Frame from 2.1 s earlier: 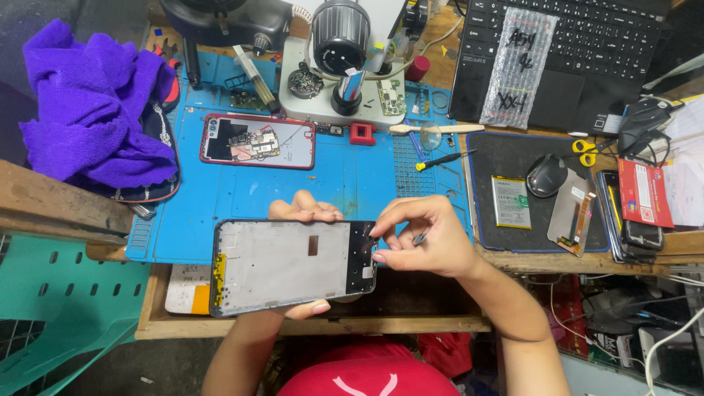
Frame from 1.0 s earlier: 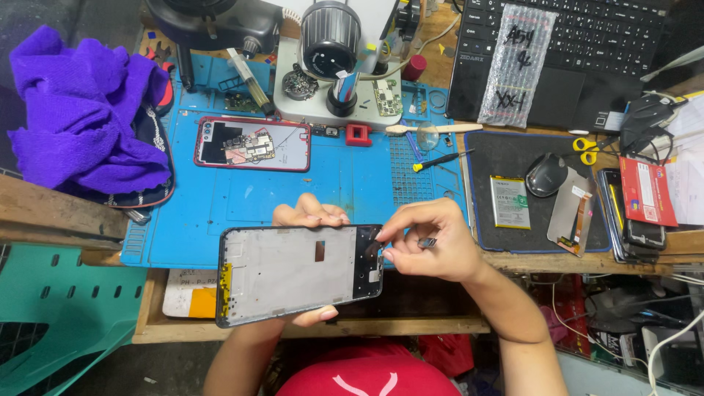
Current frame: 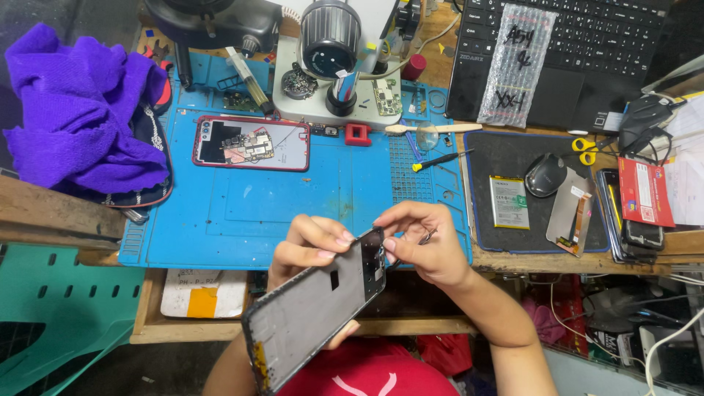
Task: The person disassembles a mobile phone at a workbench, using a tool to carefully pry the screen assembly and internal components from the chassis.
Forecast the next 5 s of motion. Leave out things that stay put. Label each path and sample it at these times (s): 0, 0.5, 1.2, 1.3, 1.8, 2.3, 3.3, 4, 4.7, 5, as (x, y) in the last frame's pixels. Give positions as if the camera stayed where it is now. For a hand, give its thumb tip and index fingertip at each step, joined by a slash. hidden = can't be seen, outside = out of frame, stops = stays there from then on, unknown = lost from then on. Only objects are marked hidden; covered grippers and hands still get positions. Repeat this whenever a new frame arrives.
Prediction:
phone chassis with grey inner plate: (317, 307) (322, 312) (317, 317) (318, 317) (323, 317) (321, 318) (317, 318) (341, 321) (335, 319) (334, 319)
thin metal pry tool: (426, 238) (427, 242) (429, 248) (428, 249) (431, 250) (433, 254) (434, 263) (421, 289) stops
left hand: (363, 323)/(328, 259) (370, 328)/(334, 265) (365, 333)/(332, 272) (368, 333)/(332, 272) (372, 337)/(334, 274) (372, 340)/(333, 275) (368, 338)/(326, 274) (374, 341)/(350, 294) (376, 336)/(343, 292) (374, 340)/(344, 291)
right hand: (388, 241)/(379, 224) (388, 247)/(382, 229) (391, 256)/(382, 231) (391, 254)/(382, 231) (389, 259)/(380, 232) (393, 265)/(383, 235) (400, 261)/(394, 234) (392, 253)/(395, 247) (397, 262)/(399, 255) (402, 263)/(405, 261)

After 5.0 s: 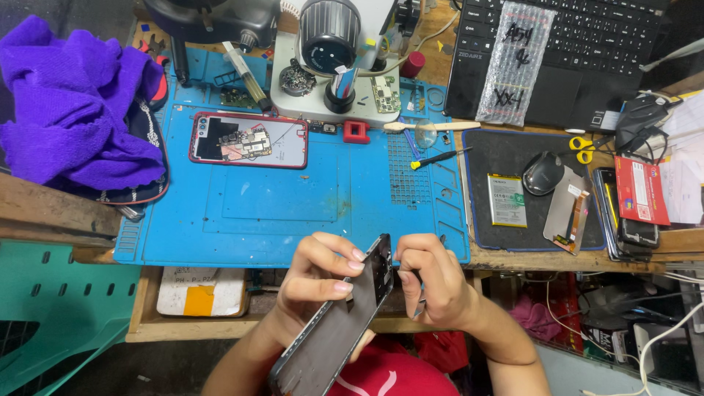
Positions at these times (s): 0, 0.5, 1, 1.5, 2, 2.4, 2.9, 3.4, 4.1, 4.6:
phone chassis with grey inner plate: (334, 321) (300, 310) (294, 308) (299, 309) (299, 288) (303, 272) (308, 265) (308, 264) (311, 265) (307, 276)
thin metal pry tool: (424, 295) (442, 283) (449, 288) (440, 283) (443, 280) (441, 280) (439, 282) (443, 284) stops
left hand: (375, 342)/(345, 293) (353, 333)/(308, 264) (343, 340)/(305, 260) (347, 341)/(311, 261) (327, 339)/(319, 246) (318, 327)/(328, 227) (318, 317)/(323, 219) (316, 316)/(321, 215) (323, 318)/(325, 217) (338, 334)/(331, 229)
right hand: (403, 264)/(405, 262) (408, 260)/(415, 259) (396, 270)/(404, 261) (405, 279)/(392, 271) (400, 294)/(396, 292) (397, 297)/(398, 302) (395, 303)/(394, 306) (402, 296)/(396, 305) (408, 293)/(398, 302) (411, 292)/(397, 299)

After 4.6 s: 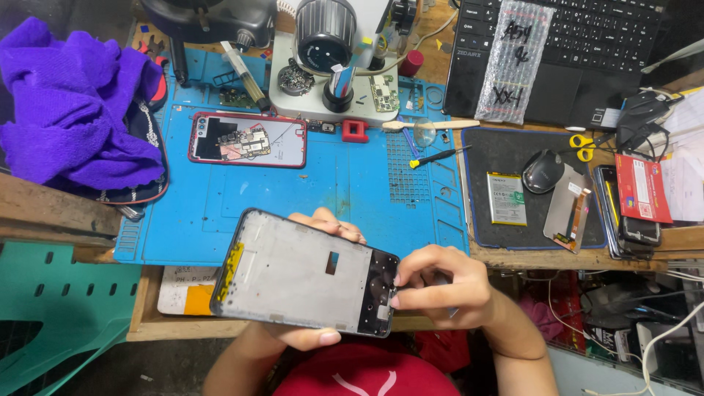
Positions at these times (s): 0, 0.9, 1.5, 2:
phone chassis with grey inner plate: (306, 275) (309, 312) stops
thin metal pry tool: (445, 284) (443, 296) (442, 300) (436, 301)
left hand: (336, 333)/(329, 229) (350, 355)/(332, 256) (347, 357)/(331, 256) (345, 360)/(334, 259)
right hand: (410, 293)/(396, 298) (400, 307)/(405, 301) stops

